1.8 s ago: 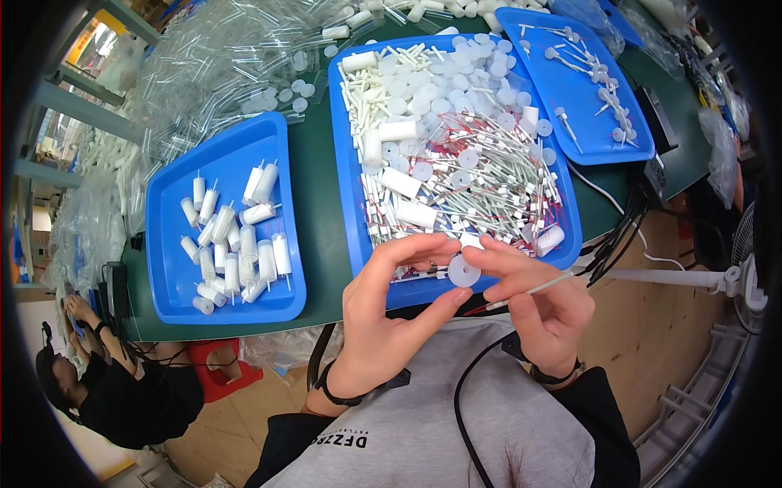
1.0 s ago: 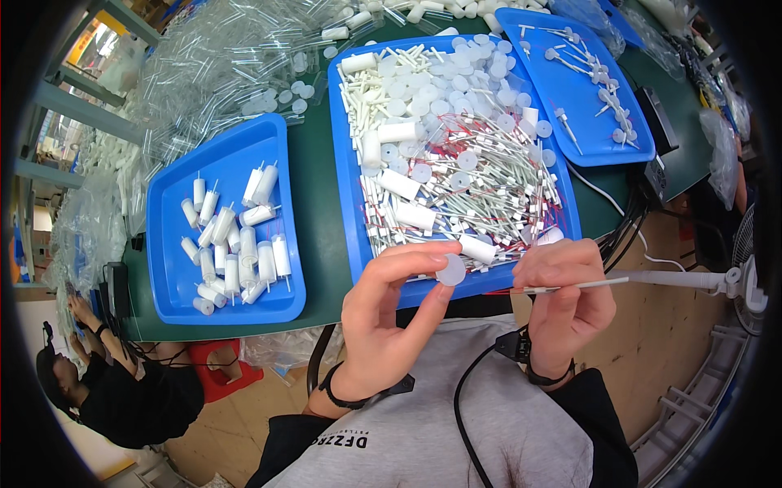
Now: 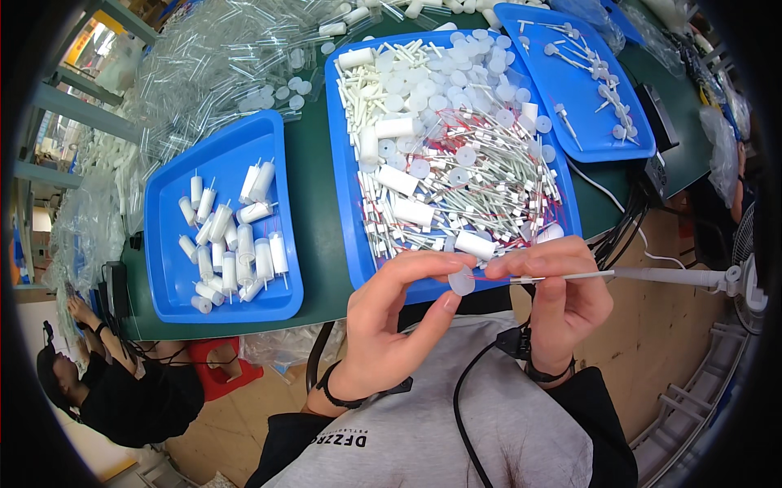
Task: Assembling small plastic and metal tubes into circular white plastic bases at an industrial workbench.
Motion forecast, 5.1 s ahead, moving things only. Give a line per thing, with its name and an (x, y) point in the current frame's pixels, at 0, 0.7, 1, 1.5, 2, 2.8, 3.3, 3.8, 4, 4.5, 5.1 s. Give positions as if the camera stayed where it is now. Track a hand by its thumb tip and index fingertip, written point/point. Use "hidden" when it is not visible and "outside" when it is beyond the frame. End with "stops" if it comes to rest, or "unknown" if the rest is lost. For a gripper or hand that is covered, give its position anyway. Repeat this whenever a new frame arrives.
translucent round plastic cap: (462, 281) (471, 291) (474, 294) (470, 291) (476, 286) (471, 308) (468, 310) (442, 312) (416, 325) (372, 322) (365, 320)
thin tube with white connector and red wire: (546, 278) (546, 284) (545, 285) (513, 291) (493, 286) (487, 308) (485, 305) (458, 307) (432, 322) (392, 317) (385, 316)
left hand: (453, 297)/(455, 258) (462, 305)/(468, 270) (462, 308)/(472, 272) (458, 302)/(469, 269) (468, 305)/(479, 266) (467, 318)/(473, 280) (464, 320)/(467, 286) (447, 321)/(450, 290) (427, 333)/(428, 306) (390, 324)/(381, 303) (380, 321)/(372, 297)
right hand: (545, 276)/(524, 259) (539, 281)/(524, 263) (541, 283)/(524, 266) (491, 298)/(501, 274) (494, 292)/(503, 272) (488, 311)/(493, 292) (483, 311)/(491, 297) (464, 307)/(468, 295) (438, 332)/(440, 313) (422, 325)/(422, 305) (411, 320)/(411, 303)

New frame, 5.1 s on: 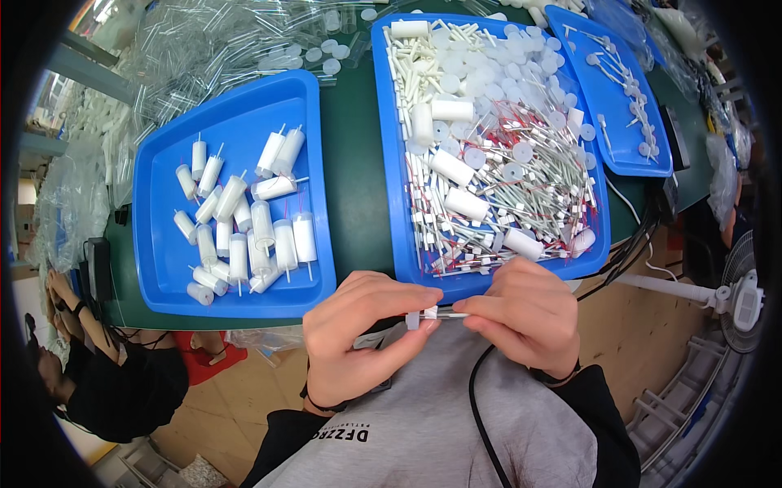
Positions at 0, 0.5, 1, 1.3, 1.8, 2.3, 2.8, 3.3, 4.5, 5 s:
translucent round plastic cap: (413, 320) (426, 327) (440, 338) (439, 337) (423, 342) (417, 338) (409, 340) (408, 339) (402, 330) (411, 322)
thin tube with white connector and red wire: (435, 315) (448, 321) (461, 332) (459, 332) (446, 339) (440, 335) (431, 333) (430, 333) (423, 324) (433, 318)
left hand: (426, 320)/(427, 295) (443, 329)/(441, 300) (454, 340)/(455, 315) (452, 339)/(456, 315) (443, 345)/(443, 320) (436, 339)/(432, 318) (431, 336)/(421, 319) (430, 336)/(423, 318) (421, 329)/(413, 310) (432, 324)/(433, 296)
right hand: (460, 319)/(466, 302) (464, 333)/(469, 308) (464, 341)/(474, 326) (462, 340)/(474, 327) (511, 285)/(513, 264) (510, 247)/(517, 223) (514, 245)/(520, 225) (507, 239)/(512, 224) (508, 233)/(514, 227) (509, 289)/(521, 275)

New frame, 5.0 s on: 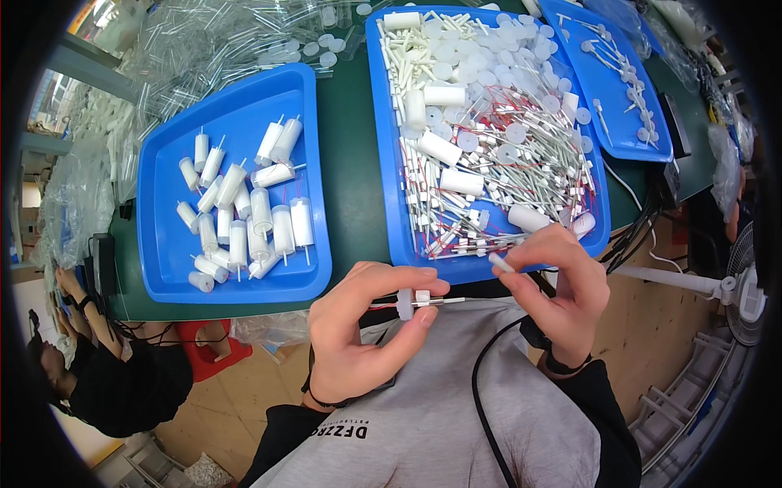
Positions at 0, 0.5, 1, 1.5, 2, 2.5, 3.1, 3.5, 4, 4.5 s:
translucent round plastic cap: (404, 304) (415, 314) (410, 313) (425, 307) (431, 308) (439, 304) stops
thin tube with white connector and red wire: (426, 300) (437, 306) (433, 305) (445, 303) (451, 303) (459, 299) stops
short white sleeve tube: (501, 264) (476, 296) (478, 301) (472, 302) (480, 306) hidden hidden hidden hidden hidden
left hand: (427, 307)/(426, 276) (435, 312)/(440, 294) (426, 309)/(433, 292) (443, 310)/(447, 283) (451, 318)/(447, 278) (442, 322)/(435, 284) (440, 326)/(444, 292) stops
right hand: (506, 272)/(516, 256) (492, 298)/(483, 286) (495, 302)/(484, 291) (486, 306)/(482, 294) (471, 304)/(476, 296) (477, 306)/(480, 291) (478, 307)/(478, 289) (479, 308)/(478, 294) (476, 308)/(477, 287) (479, 302)/(474, 281)

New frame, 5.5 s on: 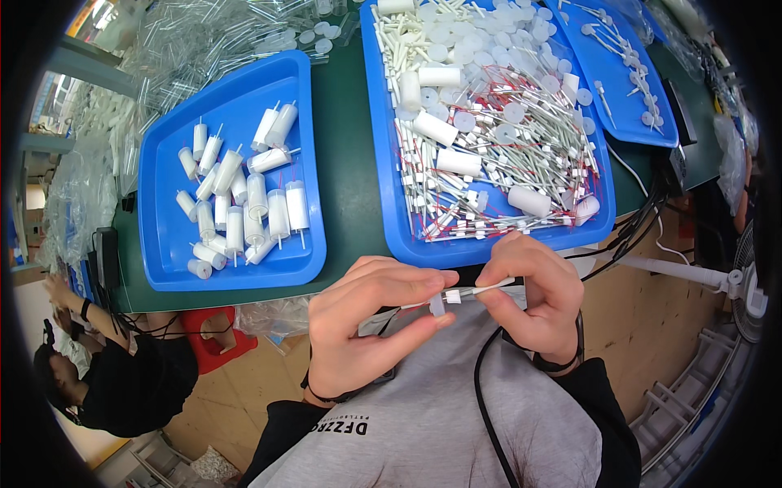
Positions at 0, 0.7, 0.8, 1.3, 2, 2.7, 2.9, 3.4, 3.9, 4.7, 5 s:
translucent round plastic cap: (437, 305) (442, 314) (444, 314) (432, 305) (447, 317) (441, 330) (439, 327) (574, 172) (603, 92) stops
thin tube with white connector and red wire: (457, 295) (464, 308) (464, 308) (454, 297) (475, 310) (471, 325) (474, 320) (612, 184) (620, 104) stops
short white sleeve tube: (492, 287) (497, 302) (495, 301) (471, 293) (490, 301) (496, 315) (504, 311) (598, 182) (631, 111) stops
left hand: (440, 321)/(436, 284) (446, 327)/(447, 296) (446, 327)/(447, 296) (439, 318)/(434, 283) (388, 317)/(437, 280) (422, 330)/(435, 309) (432, 320)/(439, 302) (482, 286)/(491, 251) (498, 297)/(511, 287) (492, 256)/(499, 251) (435, 188)/(437, 166)
right hand: (477, 292)/(482, 276) (479, 305)/(486, 294) (477, 305)/(486, 292) (480, 301)/(479, 280) (482, 304)/(489, 287) (486, 319)/(492, 301) (486, 315)/(493, 300) (613, 204)/(613, 185) (643, 145)/(649, 123) (612, 200)/(613, 182) (620, 221)/(616, 205)

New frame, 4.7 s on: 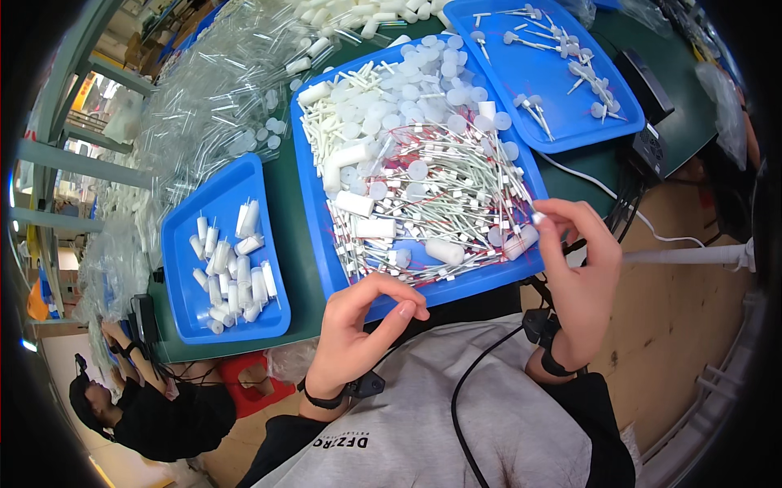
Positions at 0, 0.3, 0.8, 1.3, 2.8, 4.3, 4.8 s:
thin tube with white connector and red wire: (535, 213) (534, 221) (514, 254) (517, 269) (501, 279) (508, 307) (463, 320)
left hand: (410, 305)/(416, 301) (362, 253)/(358, 236) (401, 246)/(405, 230) (414, 238)/(415, 214) (317, 131)/(318, 122) (424, 337)/(429, 327) (423, 334)/(426, 322)
right hand: (547, 224)/(543, 205) (556, 247)/(542, 233) (503, 311)/(510, 257) (500, 295)/(507, 260) (505, 281)/(503, 249) (517, 303)/(539, 274) (462, 323)/(468, 305)

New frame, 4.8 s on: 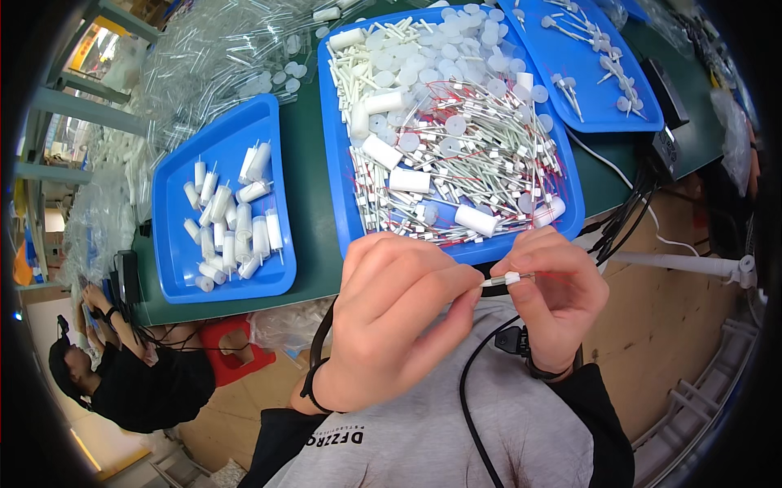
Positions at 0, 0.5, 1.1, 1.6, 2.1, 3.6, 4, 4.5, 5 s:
thin tube with white connector and red wire: (505, 279) (493, 284) (550, 248) (573, 128) (540, 107) (479, 267) (471, 272) (485, 268) (470, 275)
short white sleeve tube: (489, 283) (480, 289) (533, 254) (566, 139) hidden hidden hidden (516, 274) hidden
translucent round plastic cap: (539, 94) (539, 94) (539, 94) (539, 94) (537, 89) (412, 265) (405, 263) (415, 273) (427, 269)
left hand: (457, 293)/(469, 278) (463, 299)/(441, 273) (379, 234)/(379, 203) (426, 242)/(422, 202) (429, 242)/(426, 204) (428, 302)/(407, 241) (424, 301)/(403, 237) (430, 314)/(412, 248) (439, 298)/(432, 244)
right hand: (500, 284)/(513, 262) (494, 289)/(502, 266) (543, 255)/(539, 243) (576, 113)/(570, 115) (536, 98)/(537, 91) (470, 282)/(469, 259) (462, 283)/(459, 261) (482, 280)/(477, 264) (482, 287)/(480, 256)

